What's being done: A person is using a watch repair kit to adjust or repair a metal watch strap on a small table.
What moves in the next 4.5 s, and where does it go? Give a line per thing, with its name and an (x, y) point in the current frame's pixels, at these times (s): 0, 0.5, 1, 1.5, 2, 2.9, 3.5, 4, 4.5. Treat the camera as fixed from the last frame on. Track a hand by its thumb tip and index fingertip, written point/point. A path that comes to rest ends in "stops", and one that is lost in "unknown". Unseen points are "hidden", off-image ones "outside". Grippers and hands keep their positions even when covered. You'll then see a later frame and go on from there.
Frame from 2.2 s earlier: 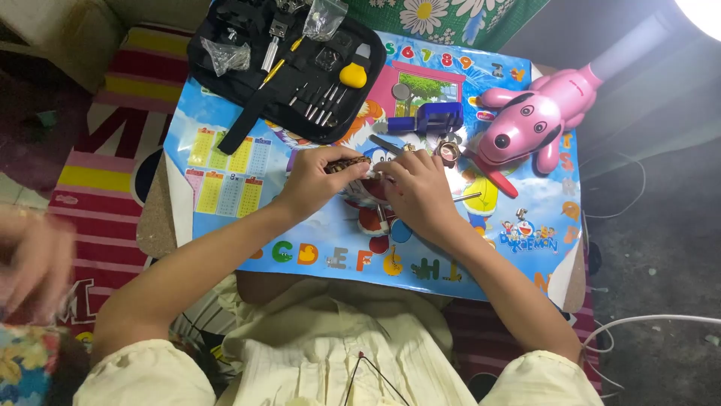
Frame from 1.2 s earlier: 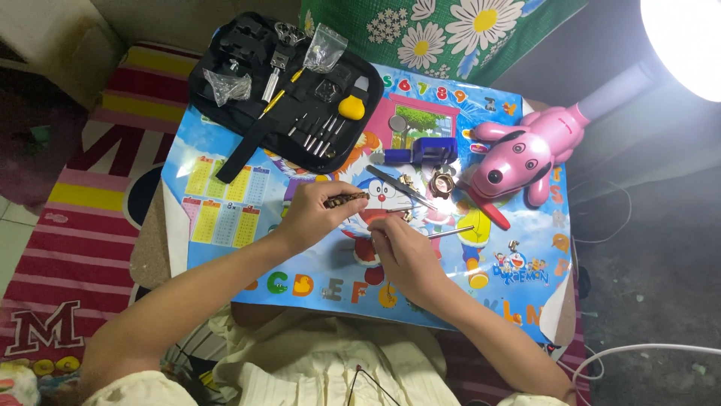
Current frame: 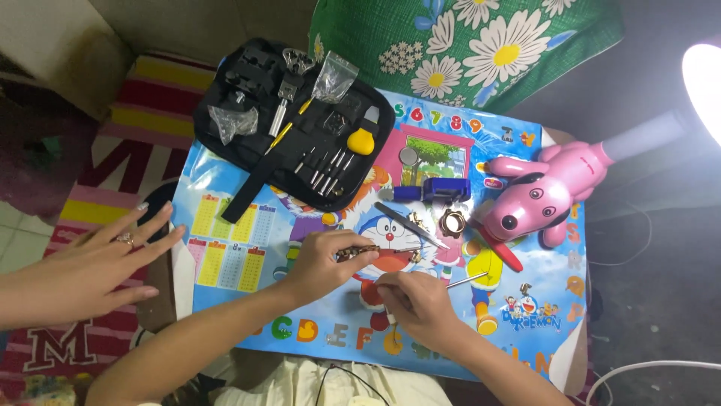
small metal watch hammer: (445, 288) (448, 283) (443, 281) (440, 285) (440, 287) (431, 293) stops
right hand: (382, 293)/(379, 285) (379, 294)/(380, 288) (375, 293)/(376, 288) (377, 297)/(375, 294) (375, 297)/(373, 292) (385, 280)/(375, 278) (385, 281)/(378, 278) (395, 263)/(387, 260) (392, 268)/(383, 265)

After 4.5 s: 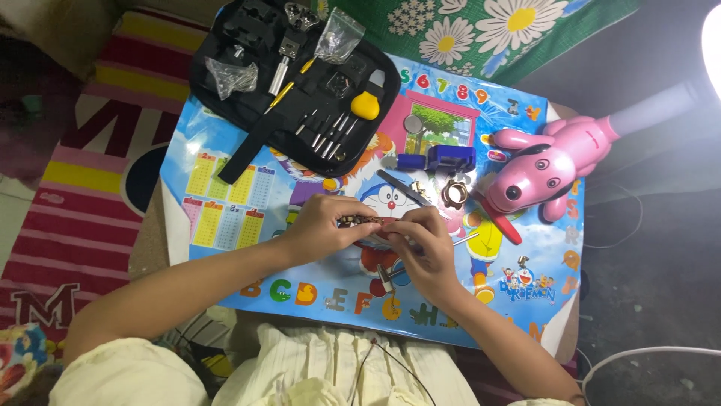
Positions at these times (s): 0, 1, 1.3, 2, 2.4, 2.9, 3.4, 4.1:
metal watch strap: (358, 221) (357, 221) (356, 221) (357, 220) (356, 228) (361, 226) (359, 231) (345, 206)
left hand: (372, 224)/(380, 220) (374, 231)/(377, 218) (375, 232)/(375, 217) (377, 225)/(378, 222) (377, 231)/(377, 227) (375, 232)/(379, 229) (375, 236)/(380, 231) (365, 207)/(368, 205)
right hand: (393, 230)/(384, 227) (422, 132)/(451, 81) (432, 127)/(447, 79) (447, 220)/(473, 172) (401, 220)/(399, 203) (394, 227)/(390, 209) (404, 220)/(399, 208) (384, 222)/(380, 220)

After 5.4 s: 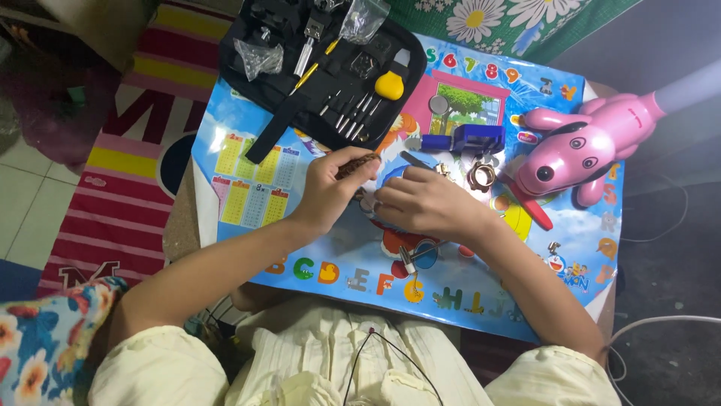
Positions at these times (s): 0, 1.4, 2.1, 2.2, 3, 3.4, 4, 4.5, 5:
metal watch strap: (356, 165) (382, 197) (381, 194) (382, 194) (372, 189) (366, 185) (370, 186) (367, 181) (375, 182)
left hand: (380, 162)/(382, 165) (400, 199)/(404, 195) (396, 197)/(399, 193) (396, 198)/(399, 194) (396, 194)/(393, 193) (391, 190)/(398, 185) (390, 193)/(398, 196) (386, 194)/(391, 193) (395, 192)/(394, 190)
right hand: (385, 200)/(386, 209) (414, 160)/(407, 165) (401, 181)/(392, 183) (401, 180)/(392, 182) (395, 193)/(400, 190) (400, 180)/(401, 185) (395, 194)/(401, 188) (438, 342)/(419, 323) outside

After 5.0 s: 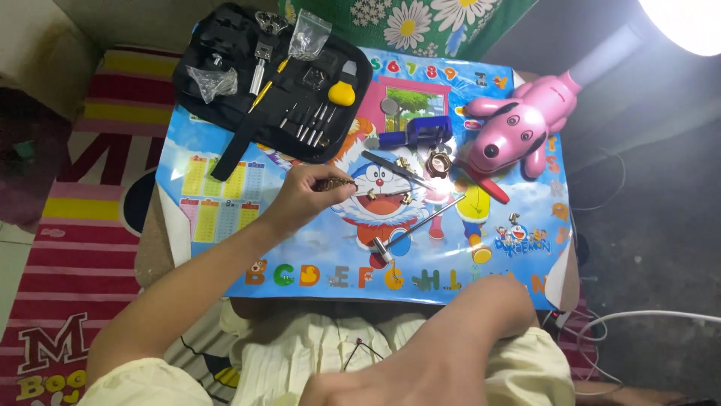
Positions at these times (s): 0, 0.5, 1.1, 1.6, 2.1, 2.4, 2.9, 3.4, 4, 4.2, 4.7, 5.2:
metal watch strap: (333, 184) (336, 183) (329, 203) (338, 209) (336, 211) (336, 211) (339, 216) (336, 213) (344, 217) (346, 221) stops
small metal watch hammer: (422, 222) (422, 222) (416, 229) (417, 219) (416, 193) (423, 193) (421, 216) (418, 215) (425, 223) (423, 226) (414, 225) (412, 225)
left hand: (353, 190)/(352, 189) (356, 187)/(357, 185) (347, 205)/(346, 199) (346, 213)/(355, 207) (346, 212)/(352, 203) (344, 212)/(353, 204) (349, 216)/(354, 211) (349, 218)/(353, 208) (362, 225)/(358, 217) (363, 224)/(361, 221) (366, 227)/(355, 222) (360, 228)/(352, 223)
right hand: outside/(388, 401) (363, 397)/(353, 389) (392, 246)/(384, 244) (375, 226)/(377, 212) (384, 225)/(381, 210) (390, 218)/(386, 205) (385, 215)/(387, 205) (380, 215)/(380, 207) (397, 216)/(380, 208) (387, 212)/(383, 208) (381, 214)/(375, 210) (376, 220)/(365, 215)

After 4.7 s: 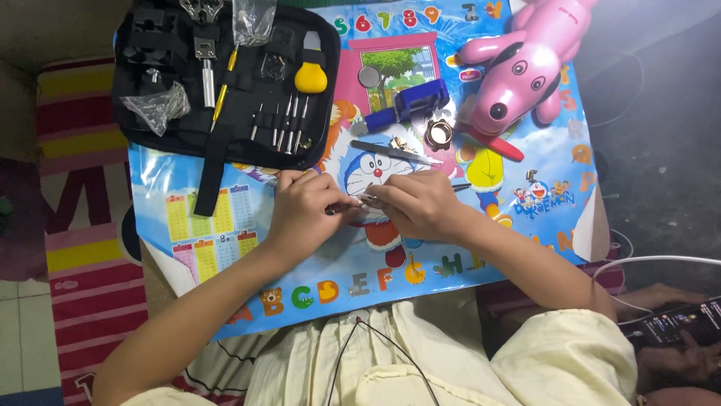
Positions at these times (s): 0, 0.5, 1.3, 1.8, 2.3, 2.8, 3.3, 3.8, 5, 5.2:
metal watch strap: (340, 206) (340, 206) (342, 208) (341, 207) (340, 208) (343, 207) (341, 206) (343, 209) (358, 205) (351, 204)
left hand: (365, 206)/(352, 204) (359, 208)/(349, 204) (360, 208)/(350, 207) (360, 207)/(350, 207) (360, 205)/(348, 205) (363, 205)/(350, 202) (357, 205)/(350, 204) (360, 216)/(341, 210) (352, 227)/(356, 217) (355, 206)/(358, 193)
right hand: (377, 193)/(370, 192) (374, 199)/(359, 198) (379, 203)/(362, 195) (381, 203)/(362, 193) (378, 202)/(360, 196) (376, 200)/(360, 193) (374, 199)/(361, 193) (376, 180)/(368, 173) (376, 190)/(380, 181) (380, 192)/(377, 184)

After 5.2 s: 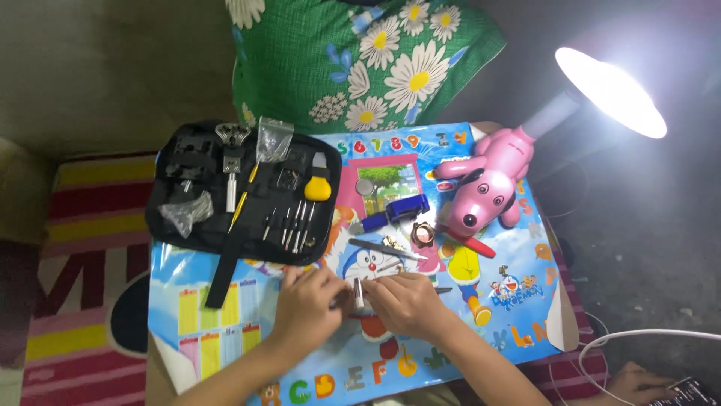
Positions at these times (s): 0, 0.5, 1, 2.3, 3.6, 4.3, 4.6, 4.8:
small metal watch hammer: (404, 292) (409, 297) (415, 307) (413, 307) (421, 296) (422, 318) (415, 317) (415, 315)
left hand: (344, 302)/(348, 289) (359, 295)/(346, 289) (355, 297)/(347, 290) (355, 299)/(343, 293) (352, 304)/(343, 293) (345, 304)/(337, 288) (338, 326)/(335, 284) (332, 327)/(333, 288)
right hand: (369, 291)/(367, 284) (366, 289)/(363, 284) (374, 296)/(378, 299) (369, 294)/(365, 290) (382, 277)/(379, 265) (376, 311)/(372, 302) (373, 321)/(370, 312) (374, 329)/(370, 322)

